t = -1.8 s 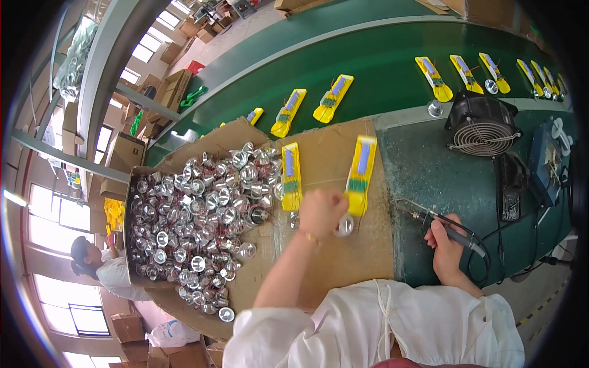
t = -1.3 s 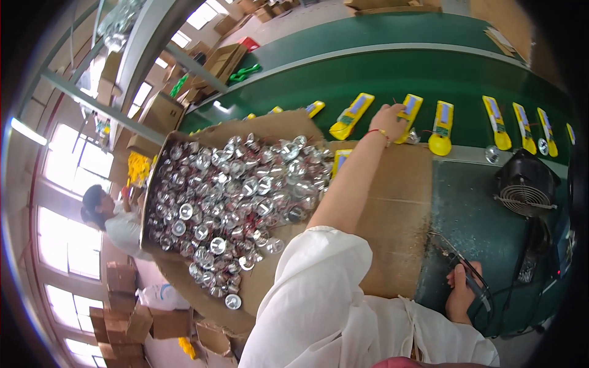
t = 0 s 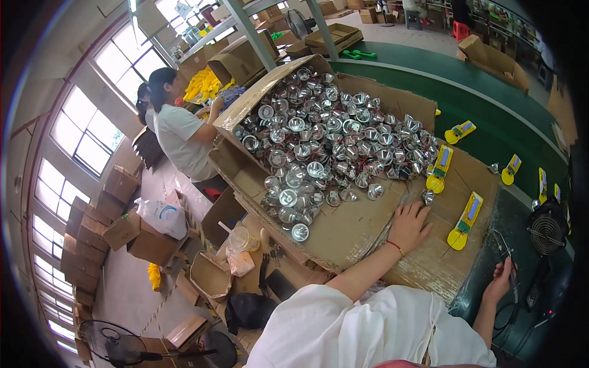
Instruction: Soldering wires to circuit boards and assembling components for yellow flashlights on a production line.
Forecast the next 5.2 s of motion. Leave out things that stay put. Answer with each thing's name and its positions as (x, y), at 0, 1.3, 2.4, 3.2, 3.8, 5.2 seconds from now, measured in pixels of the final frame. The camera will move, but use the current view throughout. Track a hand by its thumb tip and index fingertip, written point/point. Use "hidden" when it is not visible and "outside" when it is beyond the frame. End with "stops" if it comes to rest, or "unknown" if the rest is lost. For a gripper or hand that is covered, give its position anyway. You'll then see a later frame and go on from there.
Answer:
soldering iron with solder feeder: (512, 274) (509, 271) (486, 273) (484, 280) (485, 278) (495, 277)
yellow flashlight half with circuit board: (466, 221) (466, 221) (466, 221) (466, 221) (466, 221) (505, 170)
silver reflector cup with wires: (428, 197) (428, 197) hidden (447, 229) (451, 227) (488, 191)
left hand: (428, 223)/(428, 204) (425, 192)/(418, 180) (443, 230)/(440, 228) (448, 231)/(443, 231) (448, 230)/(443, 230) (482, 172)/(476, 177)
right hand: (510, 257)/(507, 258) (509, 262)/(506, 261) (479, 261)/(481, 263) (475, 264)/(477, 267) (477, 264)/(479, 265) (491, 264)/(492, 267)

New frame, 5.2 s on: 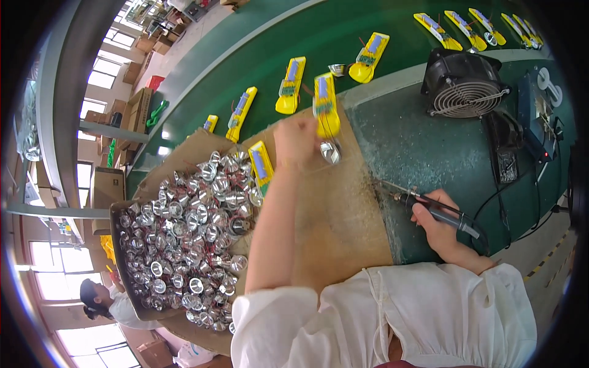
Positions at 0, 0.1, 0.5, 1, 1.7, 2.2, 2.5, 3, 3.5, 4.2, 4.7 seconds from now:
soldering iron with solder feeder: (434, 213) (434, 214) (435, 210) (440, 205) (416, 234) (410, 233) (414, 229) (418, 230) (414, 231) (415, 231) (404, 225)
yellow flashlight half with circuit board: (326, 106) (317, 76) (321, 82) stops
yellow flashlight half with circuit board: (291, 85) (291, 85) (301, 119) (326, 197) stops
silver reflector cup with wires: (329, 152) (313, 116) (311, 109) stops
silver reflector cup with wires: hidden hidden hidden (236, 215) (321, 255) (322, 253) (322, 252) (323, 251) (327, 256) (333, 255) (336, 247)
left hand: (315, 119)/(315, 128) (295, 84)/(290, 84) (309, 139)/(294, 118) (242, 213)/(228, 206) (321, 229)/(321, 229) (331, 218)/(328, 220) (331, 218)/(328, 221) (299, 235)/(296, 240) (311, 229)/(308, 228) (330, 241)/(326, 240) (331, 224)/(329, 227)
right hand: (415, 206)/(420, 204) (414, 208)/(419, 206) (415, 203)/(421, 202) (419, 199)/(421, 197) (392, 231)/(399, 225) (379, 229)/(386, 225) (393, 224)/(398, 219) (393, 223)/(399, 218) (390, 226)/(396, 220) (391, 226)/(398, 220) (377, 220)/(383, 217)

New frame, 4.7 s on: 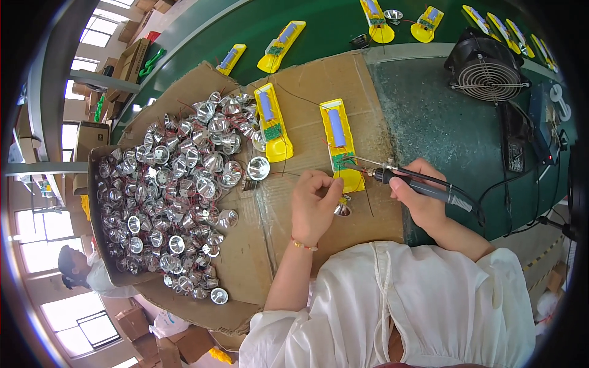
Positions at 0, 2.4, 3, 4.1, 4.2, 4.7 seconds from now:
soldering iron with solder feeder: (421, 188) (427, 195) (426, 194) (452, 186) stops
yellow flashlight half with circuit board: (341, 145) (341, 145) (341, 145) (341, 145) (341, 145) (354, 87)
silver reflector cup with wires: (342, 206) (341, 210) (338, 209) (339, 210) (338, 210) (359, 144)
left hand: (339, 180)/(335, 184) (343, 180)/(336, 182) (345, 178)/(340, 180) (345, 179)/(339, 181) (344, 178)/(338, 179) (340, 113)/(335, 118)
right hand: (393, 178)/(399, 177) (404, 186)/(409, 182) (401, 189)/(409, 185) (432, 175)/(435, 173) (431, 174)/(434, 172) (431, 178)/(435, 175)

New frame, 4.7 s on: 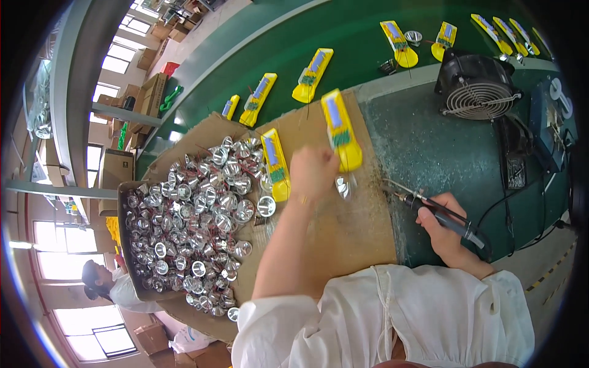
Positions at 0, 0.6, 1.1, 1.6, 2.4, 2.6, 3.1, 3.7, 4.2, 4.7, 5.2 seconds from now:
soldering iron with solder feeder: (440, 216) (435, 213) (440, 210) (442, 214) (410, 233) (408, 230) (406, 228) (431, 231) (429, 233) (419, 238) (428, 234)
yellow flashlight half with circuit board: (341, 131) (347, 72) stops
yellow flashlight half with circuit board: (312, 75) (312, 75) (315, 106) (339, 187) stops
silver reflector cup with wires: (345, 187) (327, 100) stops
silver reflector cup with wires: (260, 221) hidden hidden (256, 236) (326, 245) (328, 246) (325, 248) (321, 251) (321, 251) (311, 249) (310, 247)
left hand: (334, 153)/(332, 157) (300, 99)/(296, 100) (305, 123)/(303, 128) (270, 228)/(262, 227) (326, 209)/(327, 212) (331, 208)/(328, 211) (332, 207)/(328, 212) (338, 223)/(329, 221) (351, 250)/(349, 245) (336, 228)/(330, 229) (334, 236)/(330, 234)
right hand: (421, 210)/(426, 205) (413, 206)/(420, 202) (419, 201)/(423, 198) (422, 204)/(426, 201) (383, 227)/(391, 220) (380, 223)/(388, 219) (380, 222)/(387, 219) (409, 220)/(414, 216) (406, 226)/(411, 220) (396, 230)/(403, 224) (405, 228)/(413, 222)

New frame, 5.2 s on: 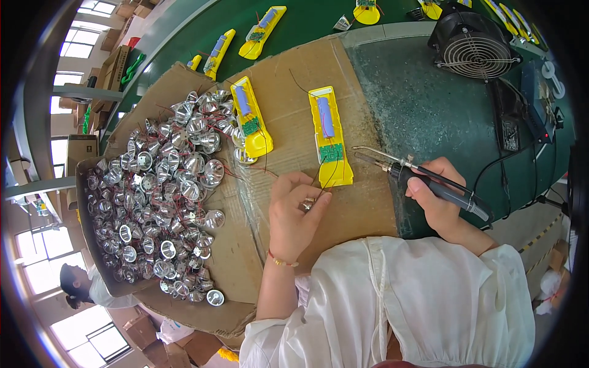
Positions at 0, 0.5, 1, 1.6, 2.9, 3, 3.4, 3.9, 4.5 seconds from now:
soldering iron with solder feeder: (436, 188) (425, 190) (419, 191) (443, 181) (450, 169) (448, 167) (451, 169) (449, 170) (446, 172)
yellow flashlight half with circuit board: (329, 136) (329, 136) (329, 136) (329, 136) (215, 107) (210, 120) (223, 143) (248, 108) (365, 3)
silver reflector cup with wires: (307, 203) (316, 203) (324, 202) (324, 202) (355, 184) (338, 186) (338, 197) (342, 157) (356, 39)
left hand: (325, 195)/(320, 192) (322, 178)/(316, 176) (328, 173)/(324, 175) (323, 173)/(318, 174) (166, 96)/(201, 44) (155, 104)/(192, 51) (157, 116)/(192, 75) (181, 92)/(221, 61) (363, 8)/outside
right hand: (410, 181)/(417, 175) (399, 184)/(405, 177) (392, 185)/(398, 179) (423, 171)/(427, 167) (431, 155)/(433, 155) (431, 155)/(432, 154) (429, 155)/(431, 155) (429, 158)/(431, 156) (426, 162)/(429, 162)

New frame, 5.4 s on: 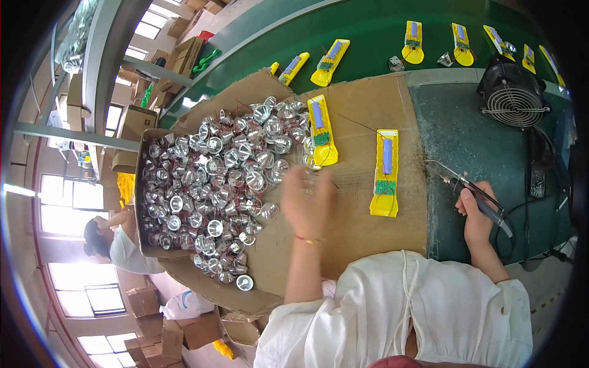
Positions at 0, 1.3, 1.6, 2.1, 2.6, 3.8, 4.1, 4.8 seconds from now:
soldering iron with solder feeder: (482, 204) (455, 232) (455, 231) (452, 230) (451, 229) (452, 230) (449, 223) (466, 223)
silver reflector cup with wires: (310, 182) (358, 210) (361, 212) (361, 214) (360, 212) (364, 222) (364, 223) (363, 227)
left hand: (327, 172)/(308, 166) (373, 197)/(370, 196) (377, 200)/(374, 199) (375, 203)/(372, 201) (375, 202)/(372, 201) (370, 198)/(368, 201) (378, 198)/(374, 203) (376, 200)/(370, 205)
right hand: (465, 189)/(467, 190) (434, 223)/(441, 217) (436, 222)/(441, 215) (432, 221)/(437, 214) (431, 219)/(436, 216) (431, 218)/(437, 214) (427, 213)/(433, 209) (447, 210)/(452, 207)

